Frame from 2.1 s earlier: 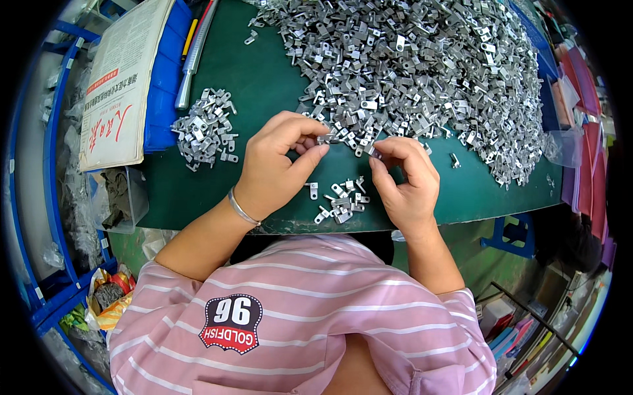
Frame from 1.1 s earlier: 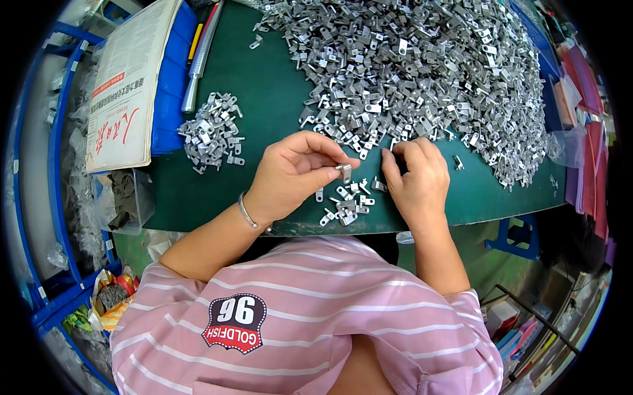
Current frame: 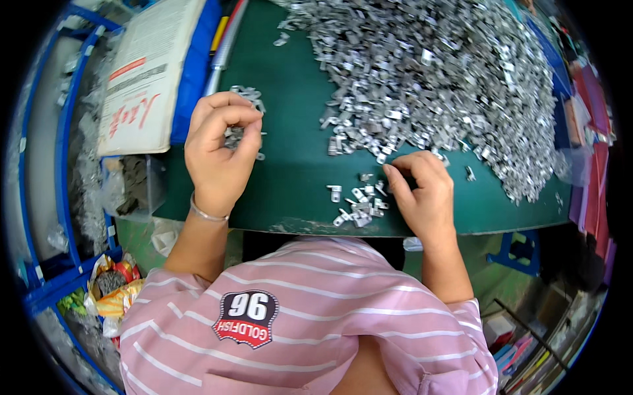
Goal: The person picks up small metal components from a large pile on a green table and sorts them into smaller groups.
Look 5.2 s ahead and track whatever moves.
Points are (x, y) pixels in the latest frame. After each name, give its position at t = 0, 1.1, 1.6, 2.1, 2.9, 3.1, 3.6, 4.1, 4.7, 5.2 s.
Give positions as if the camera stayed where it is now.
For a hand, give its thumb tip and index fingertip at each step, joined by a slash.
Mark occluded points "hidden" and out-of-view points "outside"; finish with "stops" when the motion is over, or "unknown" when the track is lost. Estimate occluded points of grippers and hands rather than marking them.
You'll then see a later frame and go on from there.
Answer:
small metal bracket: (382, 159) (386, 188) hidden hidden hidden hidden hidden hidden hidden hidden
small metal bracket: hidden hidden (377, 169) (340, 200) hidden hidden hidden hidden hidden hidden
small metal bracket: hidden hidden hidden (332, 156) (366, 174) (365, 176) (368, 193) hidden hidden hidden
small metal bracket: hidden hidden hidden hidden (406, 173) (398, 180) (369, 206) hidden hidden hidden
small metal bracket: hidden hidden hidden hidden hidden hidden hidden (351, 150) (364, 161) (366, 167)
small metal bracket: hidden hidden hidden hidden hidden hidden hidden (424, 157) (403, 175) (395, 181)
left hand: (253, 120)/(254, 116) (361, 174)/(373, 162) (363, 161)/(373, 157) (328, 192)/(336, 190) (354, 164)/(362, 163) (351, 164)/(359, 164) (351, 210)/(355, 209) (348, 160)/(356, 150) (353, 157)/(354, 148) (353, 163)/(352, 154)
right hand: (390, 170)/(399, 168) (397, 198)/(399, 192) (433, 169)/(428, 156) (429, 165)/(430, 156) (419, 171)/(415, 162) (414, 174)/(407, 165) (382, 211)/(380, 205) (428, 164)/(430, 158) (410, 177)/(409, 164) (406, 185)/(404, 174)

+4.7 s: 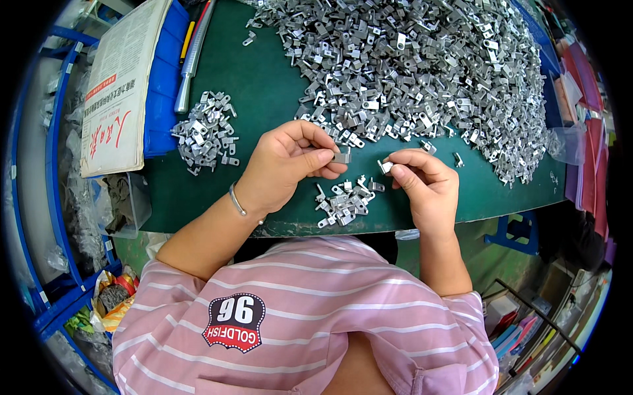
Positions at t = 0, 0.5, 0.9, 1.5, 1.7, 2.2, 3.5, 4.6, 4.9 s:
small metal bracket: (341, 156) (343, 163) (323, 145) hidden hidden hidden hidden hidden hidden
small metal bracket: hidden hidden hidden hidden hidden hidden (420, 148) (387, 171) hidden
left hand: (329, 153)/(329, 144) (329, 160)/(327, 151) (303, 150)/(299, 145) (195, 128)/(198, 122) (264, 141)/(264, 124) (241, 134)/(242, 126) (326, 184)/(328, 159) (362, 181)/(371, 155) (342, 184)/(351, 178)
right hand: (392, 168)/(390, 155) (389, 177)/(385, 166) (410, 157)/(407, 143) (412, 157)/(406, 146) (404, 163)/(399, 151) (424, 158)/(434, 146) (396, 176)/(403, 173) (398, 176)/(388, 175) (425, 168)/(428, 164)

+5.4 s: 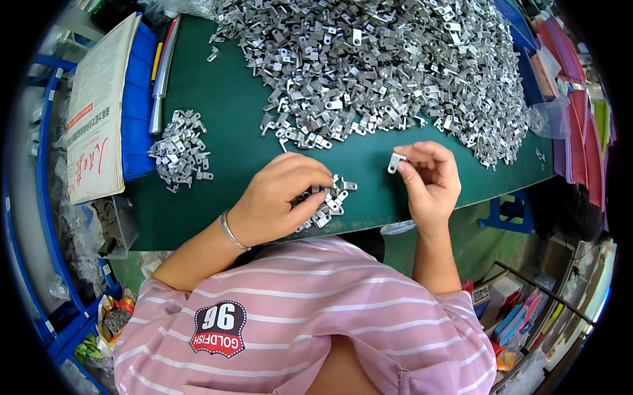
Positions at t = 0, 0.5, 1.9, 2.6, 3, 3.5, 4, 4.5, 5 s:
small metal bracket: (396, 162) (351, 183) hidden hidden hidden hidden hidden hidden hidden
small metal bracket: hidden hidden hidden hidden (301, 153) (310, 159) (206, 131) hidden hidden
small metal bracket: hidden hidden hidden hidden (322, 154) (338, 160) hidden hidden hidden
left hand: (320, 195)/(326, 187) (315, 184)/(323, 175) (301, 156)/(309, 150) (301, 155)/(305, 142) (296, 154)/(298, 145) (294, 159)/(302, 149) (197, 145)/(200, 134) (182, 145)/(183, 135) (291, 156)/(295, 148)
right hand: (401, 164)/(413, 146) (367, 181)/(363, 175) (347, 180)/(348, 173) (327, 159)/(330, 153) (338, 157)/(337, 155) (348, 165)/(343, 163) (348, 157)/(352, 150) (350, 124)/(357, 126) (356, 162)/(356, 155)

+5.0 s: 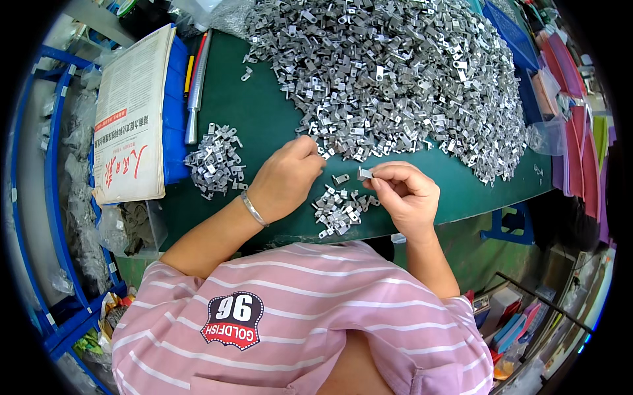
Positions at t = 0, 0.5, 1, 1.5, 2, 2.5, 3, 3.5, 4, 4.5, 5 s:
small metal bracket: (365, 174) (353, 187) hidden hidden hidden hidden hidden hidden hidden hidden hidden
small metal bracket: hidden (326, 178) (334, 198) hidden hidden hidden hidden hidden hidden hidden hidden
small metal bracket: hidden hidden hidden hidden hidden (326, 158) (332, 169) (333, 174) (337, 180) (339, 183) (333, 181)
left hand: (315, 172)/(320, 165) (314, 168)/(323, 164) (326, 198)/(330, 191) (328, 215)/(333, 210) (319, 162)/(324, 146) (314, 167)/(315, 161) (323, 177)/(325, 162) (327, 182)/(328, 163) (331, 192)/(336, 163) (331, 193)/(335, 166) (328, 188)/(328, 162)
right hand: (373, 181)/(373, 175) (365, 194)/(363, 190) (348, 189)/(348, 183) (375, 148)/(377, 142) (378, 169)/(388, 160) (371, 169)/(372, 162) (365, 168)/(372, 153) (367, 167)/(375, 158) (366, 181)/(376, 163) (365, 183)/(375, 167) (346, 195)/(346, 182)

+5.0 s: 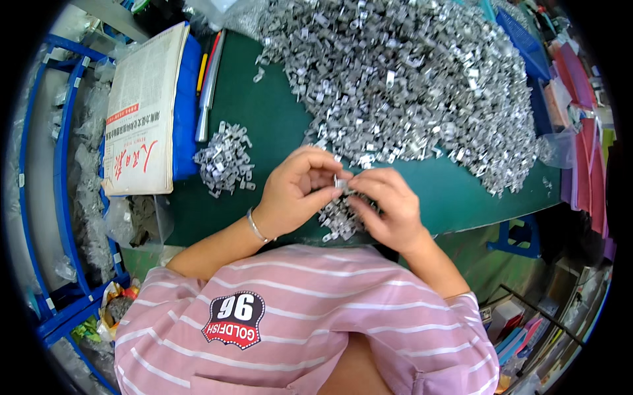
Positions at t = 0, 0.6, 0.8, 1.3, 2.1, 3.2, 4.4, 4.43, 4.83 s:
small metal bracket: hidden hidden hidden (337, 163) (348, 177) hidden hidden hidden hidden
small metal bracket: hidden hidden hidden hidden hidden hidden (322, 142) (323, 143) (333, 159)
left hand: (336, 191)/(338, 165) (321, 172)/(321, 161) (305, 163)/(305, 154) (335, 174)/(335, 157) (341, 184)/(342, 168) (327, 202)/(339, 205) (319, 150)/(316, 143) (320, 151)/(317, 143) (324, 162)/(324, 150)
right hand: (354, 198)/(354, 186) (489, 3)/(484, 1) (488, 27)/(483, 17) (379, 174)/(382, 166) (381, 178)/(380, 177) (372, 193)/(372, 187) (366, 210)/(366, 205) (367, 210)/(365, 207) (385, 171)/(389, 156)

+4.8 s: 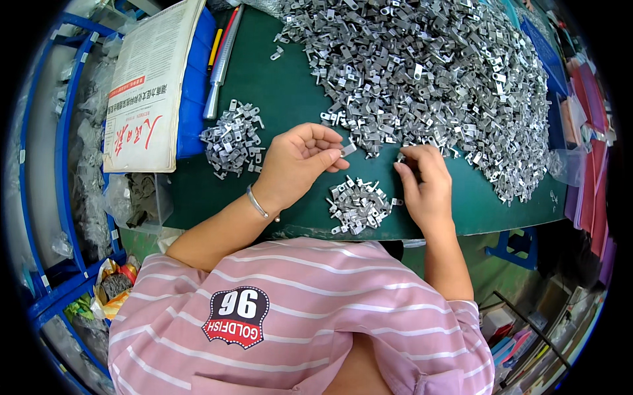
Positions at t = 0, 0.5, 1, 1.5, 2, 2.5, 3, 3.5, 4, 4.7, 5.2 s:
small metal bracket: (401, 157) (395, 170) hidden hidden hidden hidden hidden hidden hidden hidden hidden
small metal bracket: hidden hidden hidden (404, 159) (402, 178) (394, 185) (394, 185) (394, 185) hidden hidden hidden
small metal bracket: hidden hidden hidden hidden hidden hidden (355, 162) (362, 175) hidden hidden hidden
small metal bracket: hidden hidden hidden hidden hidden hidden hidden hidden hidden (327, 143) (351, 167)
left hand: (338, 151)/(339, 138) (230, 117)/(235, 111) (230, 116)/(234, 112) (267, 117)/(270, 110) (335, 150)/(337, 143) (326, 156)/(330, 146) (340, 157)/(349, 148) (350, 181)/(350, 166) (350, 207)/(354, 208) (319, 146)/(326, 136) (338, 163)/(343, 156)
right hand: (400, 166)/(405, 151) (408, 178)/(399, 159) (409, 178)/(404, 171) (406, 163)/(404, 157) (413, 180)/(406, 173) (427, 162)/(423, 148) (430, 157)/(437, 150) (423, 171)/(416, 164) (402, 184)/(403, 181) (423, 179)/(417, 181) (406, 163)/(415, 163)

